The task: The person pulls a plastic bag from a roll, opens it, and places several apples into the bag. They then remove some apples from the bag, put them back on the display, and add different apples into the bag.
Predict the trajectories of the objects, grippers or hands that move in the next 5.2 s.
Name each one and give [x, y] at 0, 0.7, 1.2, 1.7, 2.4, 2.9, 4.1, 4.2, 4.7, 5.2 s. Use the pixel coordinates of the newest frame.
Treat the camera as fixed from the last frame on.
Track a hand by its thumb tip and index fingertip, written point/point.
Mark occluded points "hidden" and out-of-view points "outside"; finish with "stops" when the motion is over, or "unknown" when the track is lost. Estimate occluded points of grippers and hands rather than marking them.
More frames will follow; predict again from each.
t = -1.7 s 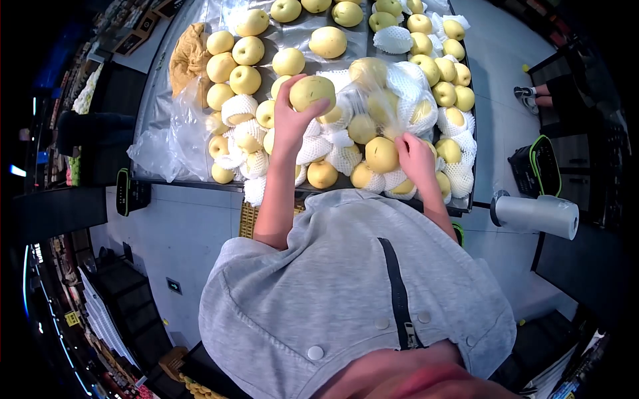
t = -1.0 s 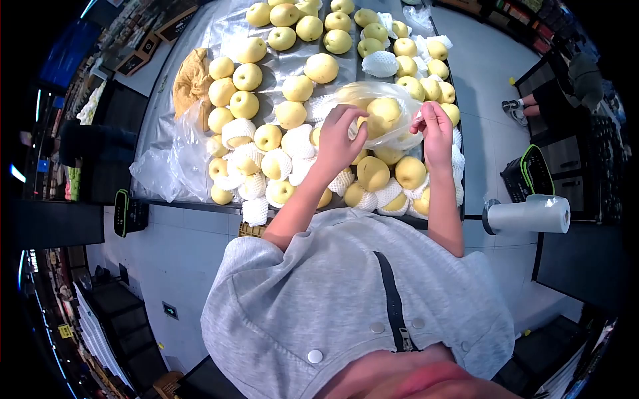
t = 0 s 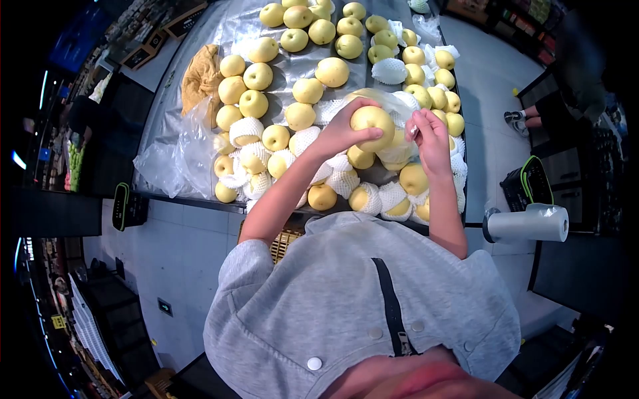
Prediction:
clear plastic bag: [389, 125] [388, 121] [345, 100] [254, 115] [325, 123] [323, 118] [309, 140] [310, 137] [314, 124] [415, 113]
yellow apple: [371, 128] [392, 107] hidden hidden hidden hidden hidden hidden hidden hidden
yellow apple: [413, 179] [413, 179] [413, 179] [413, 179] [413, 179] [413, 142] hidden hidden hidden hidden
left hand: [382, 135]/[377, 110] [344, 102]/[344, 112] [224, 1]/[221, 32] [162, 106]/[168, 126] [271, 101]/[266, 127] [289, 114]/[286, 135] [280, 116]/[283, 138] [275, 117]/[280, 139] [263, 119]/[267, 146] [364, 81]/[362, 104]
right hand: [418, 113]/[415, 127] [436, 94]/[436, 103] [496, 58]/[487, 68] [314, 42]/[315, 56] [432, 183]/[438, 181] [404, 151]/[417, 126] [308, 135]/[311, 122] [322, 126]/[333, 110] [355, 104]/[349, 112] [493, 109]/[489, 107]

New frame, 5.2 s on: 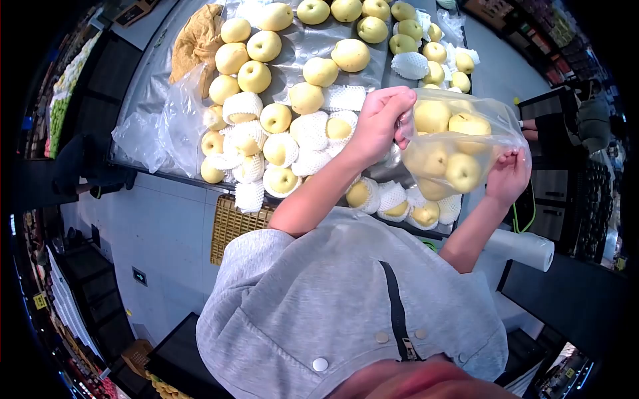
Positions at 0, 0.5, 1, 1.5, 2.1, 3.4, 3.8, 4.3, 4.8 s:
clear plastic bag: [454, 140] [431, 139] [430, 142] [425, 143] [414, 150] stops
yellow apple: [212, 171] [212, 171] [212, 171] [212, 171] [212, 171] [208, 168] [204, 168] [210, 168] [197, 175]
left hand: [411, 91]/[403, 117] [382, 107]/[381, 120] [412, 161]/[413, 148] [362, 167]/[371, 159] [242, 159]/[235, 153] [228, 165]/[206, 159] [227, 164]/[202, 162] [231, 172]/[203, 165] [212, 175]/[184, 172]
right hand: [520, 147]/[517, 144] [483, 149]/[477, 142] [479, 151]/[471, 157] [487, 148]/[473, 148] [457, 181]/[458, 176] [455, 177]/[455, 179] stops

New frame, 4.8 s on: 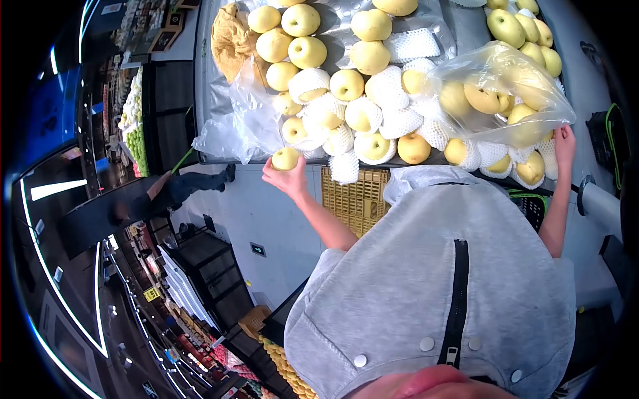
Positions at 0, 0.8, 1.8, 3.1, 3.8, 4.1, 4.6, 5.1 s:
clear plastic bag: [499, 95] [499, 95] [499, 95] [521, 115] [512, 101] [501, 95] [542, 115] [541, 115]
yellow apple: [286, 160] [382, 102] [453, 151] [496, 114] [498, 99] [498, 99] hidden hidden
left hand: [300, 156]/[272, 160] [328, 106]/[395, 67] [412, 142]/[471, 116] [503, 143]/[514, 96] [490, 84]/[496, 57] [469, 90]/[454, 94] [480, 58]/[478, 92] [487, 48]/[483, 85]
right hand: [557, 123]/[555, 125] [557, 125]/[555, 125] [558, 127]/[556, 127] [521, 151]/[526, 142] [522, 107]/[522, 117] [537, 109]/[528, 123] unknown

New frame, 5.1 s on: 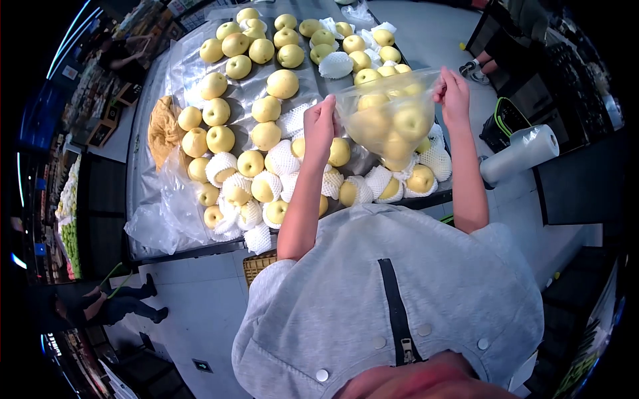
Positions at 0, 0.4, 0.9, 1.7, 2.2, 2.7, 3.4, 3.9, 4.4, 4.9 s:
clear plastic bag: [389, 118] [385, 118] [397, 105] [355, 93] [326, 108] [332, 111] [369, 125] [372, 128] [371, 130] [353, 120]
yellow apple: [261, 51] [261, 51] [261, 51] [261, 51] [259, 54] [268, 55] [354, 46] [409, 93] [356, 85] [262, 58]
left hand: [331, 88]/[335, 114] [336, 107]/[338, 126] [339, 117]/[343, 133] [329, 137]/[332, 153] [324, 145]/[327, 159] [325, 143]/[330, 158] [333, 151]/[337, 166] [337, 155]/[340, 172] stops
right hand: [446, 62]/[445, 78] [443, 71]/[443, 85] [464, 100]/[456, 109] [357, 25]/[357, 24] [236, 55]/[247, 34] [273, 66]/[263, 42] [375, 26]/[327, 57] [437, 87]/[390, 87] [367, 79]/[352, 82] [260, 72]/[265, 46]

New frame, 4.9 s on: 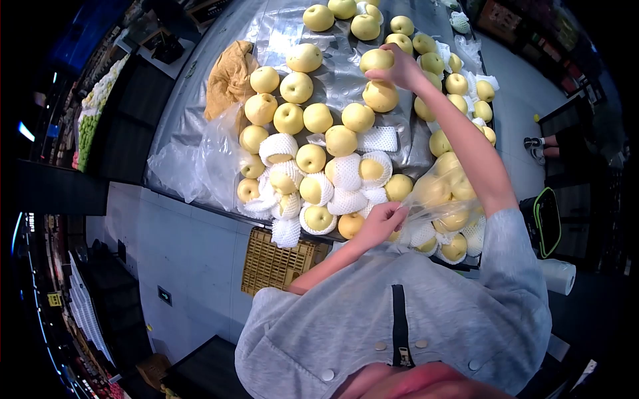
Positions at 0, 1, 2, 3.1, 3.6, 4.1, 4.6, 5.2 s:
clear plastic bag: [444, 195] [447, 190] [448, 191] [448, 187] [447, 194] [450, 200] [473, 213] [482, 202]
yellow apple: [376, 62] [345, 52] stops
yellow apple: [318, 18] [318, 18] [318, 18] [358, 6] [388, 72] [420, 165] [435, 236] [494, 180]
left hand: [406, 209]/[401, 223] [402, 202]/[399, 215] [393, 182]/[397, 174] [381, 23]/outside [418, 107]/[356, 36] [395, 146]/[447, 155] [445, 249]/[451, 222] [505, 205]/[500, 159]
right hand: [368, 75]/[383, 49] [471, 197]/[476, 160] [479, 204]/[487, 183] [482, 200]/[490, 184] [481, 203]/[490, 186] [482, 221]/[479, 229] [497, 205]/[487, 213] [532, 188]/[526, 197]

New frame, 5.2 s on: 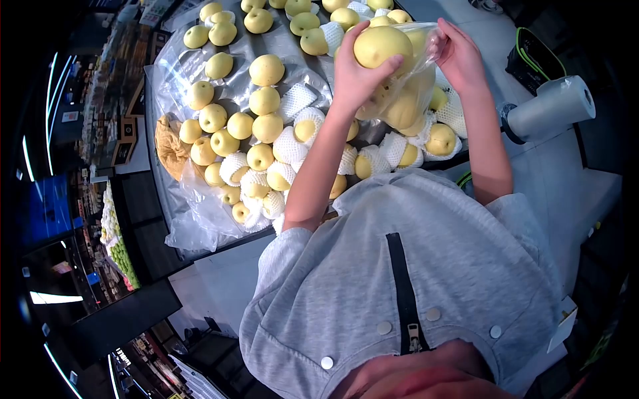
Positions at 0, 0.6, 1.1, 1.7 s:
clear plastic bag: [401, 80] [393, 72] [385, 82] [476, 260]
yellow apple: [382, 51] [396, 76] [392, 79] hidden
left hand: [405, 63]/[369, 28] [390, 98]/[377, 52] [343, 100]/[349, 117] [332, 228]/[333, 248]
right hand: [442, 23]/[444, 36] [435, 25]/[438, 39] [427, 50]/[436, 70] [549, 284]/[521, 291]

